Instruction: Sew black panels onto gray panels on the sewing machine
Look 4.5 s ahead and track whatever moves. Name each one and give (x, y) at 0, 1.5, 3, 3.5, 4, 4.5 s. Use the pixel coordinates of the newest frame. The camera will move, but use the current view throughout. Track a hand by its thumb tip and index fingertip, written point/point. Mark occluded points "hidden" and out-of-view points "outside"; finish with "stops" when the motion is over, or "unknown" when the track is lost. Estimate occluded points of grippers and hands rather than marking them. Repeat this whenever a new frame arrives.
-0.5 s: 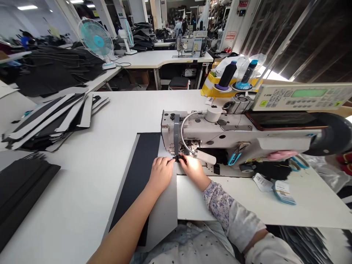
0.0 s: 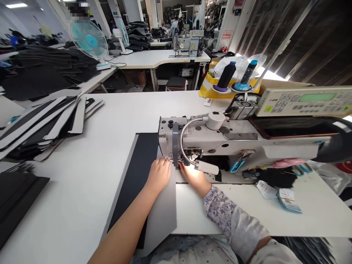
gray panel with sewn black panel: (147, 187) (147, 184) (148, 168) (149, 167) (149, 161) (151, 149)
small white label: hidden (174, 170) (168, 163) hidden hidden hidden
small black fabric tab: hidden hidden (171, 172) (176, 166) hidden hidden
left hand: (170, 166)/(170, 164) (170, 165)/(167, 168) (163, 174)/(167, 170) (170, 173)/(174, 166) (169, 168)/(171, 167) (166, 167)/(167, 166)

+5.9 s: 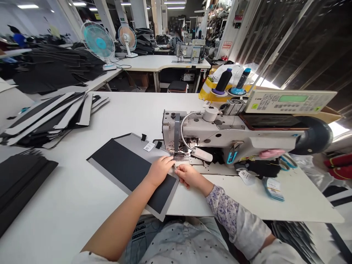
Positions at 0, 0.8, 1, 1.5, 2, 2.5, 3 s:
gray panel with sewn black panel: (134, 167) (138, 163) (138, 164) (139, 159) (141, 148) (141, 146) (122, 180)
small black fabric tab: (144, 137) (146, 135) (146, 135) (148, 131) (150, 122) (148, 121) (119, 150)
small white label: (149, 147) (151, 144) (151, 144) (152, 139) (154, 131) (153, 129) (132, 152)
small black fabric tab: (158, 144) (161, 142) (160, 142) (161, 138) (161, 130) (161, 128) (140, 145)
left hand: (169, 166)/(175, 163) (173, 181)/(178, 170) (173, 179)/(179, 170) (169, 172)/(177, 168) (166, 157)/(169, 156) (166, 154)/(169, 154) (166, 160)/(168, 156)
right hand: (173, 171)/(179, 174) (180, 174)/(182, 178) (178, 175)/(181, 178) (176, 173)/(176, 173) (179, 164)/(174, 159) (179, 162)/(174, 157) (176, 160)/(178, 162)

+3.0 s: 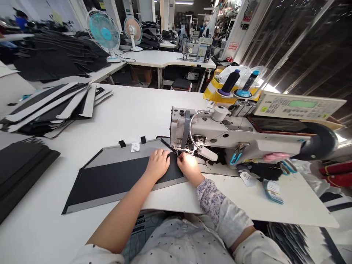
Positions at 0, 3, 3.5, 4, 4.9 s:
gray panel with sewn black panel: (124, 175) (165, 148) (165, 148) (155, 162) (127, 200)
small black fabric tab: (122, 144) hidden hidden hidden (96, 209)
small white label: (135, 147) hidden hidden hidden (117, 190)
small black fabric tab: (144, 140) hidden hidden hidden (116, 176)
long light gray fabric strip: hidden hidden (294, 208) (155, 203) (156, 205)
right hand: (178, 158)/(180, 159) (333, 226)/(337, 233) outside/(263, 254) (160, 199)/(155, 192) (161, 220)/(159, 213)

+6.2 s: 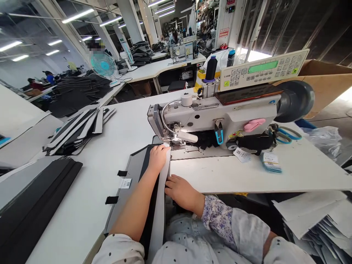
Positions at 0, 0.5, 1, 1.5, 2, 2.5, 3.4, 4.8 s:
gray panel with sewn black panel: (136, 187) (140, 182) (143, 171) (147, 162) (150, 153) (150, 146) (152, 130) (79, 172)
small black fabric tab: (112, 199) (116, 189) (121, 177) (126, 162) (131, 147) (134, 138) (136, 127) hidden
small white label: (126, 183) (128, 175) (131, 164) (135, 151) (139, 139) (141, 131) (142, 120) hidden
small black fabric tab: (122, 173) (124, 165) (128, 156) (132, 145) (136, 134) (139, 126) (139, 117) hidden
long light gray fabric strip: (161, 194) (160, 191) (162, 186) (163, 176) (165, 156) (166, 148) (165, 106) hidden
left hand: (163, 152)/(170, 148) (169, 156)/(169, 151) (167, 156)/(169, 149) (166, 159)/(169, 153) (166, 157)/(169, 152) (163, 165)/(168, 160) (162, 151)/(167, 147) (20, 189)/(30, 189)
right hand: (167, 192)/(169, 194) (168, 182)/(169, 184) (170, 175)/(168, 176) (171, 176)/(167, 174) (170, 180)/(168, 181) (171, 168)/(167, 168) (173, 157)/(168, 155) (166, 181)/(163, 174)

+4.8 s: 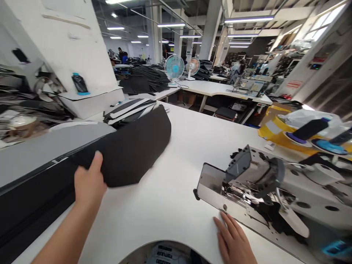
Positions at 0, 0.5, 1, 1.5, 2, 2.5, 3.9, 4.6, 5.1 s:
gray panel with sewn black panel: (124, 150) (77, 175) (77, 175) hidden hidden hidden hidden hidden hidden
gray fabric panel: (49, 143) (87, 162) (113, 176) (206, 176) (210, 169) (208, 168) (214, 152) (197, 166) (180, 195)

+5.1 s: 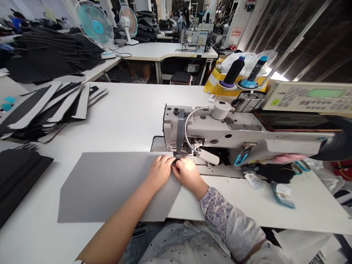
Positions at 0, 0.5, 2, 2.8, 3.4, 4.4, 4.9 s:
gray fabric panel: (118, 187) (120, 182) (119, 195) (122, 197) (130, 193) (120, 187) (122, 178)
black fabric panel: hidden hidden (121, 173) (125, 174) (139, 169) (124, 167) (123, 161)
left hand: (171, 164)/(175, 159) (171, 163)/(175, 158) (152, 178)/(163, 168) (168, 181)/(169, 164) (77, 172)/(74, 173) (167, 171)/(169, 159) (168, 163)/(179, 159)
right hand: (175, 165)/(177, 170) (174, 164)/(177, 167) (176, 164)/(179, 170) (172, 170)/(178, 173) (146, 216)/(137, 211) (179, 161)/(175, 157) (179, 164)/(176, 164)

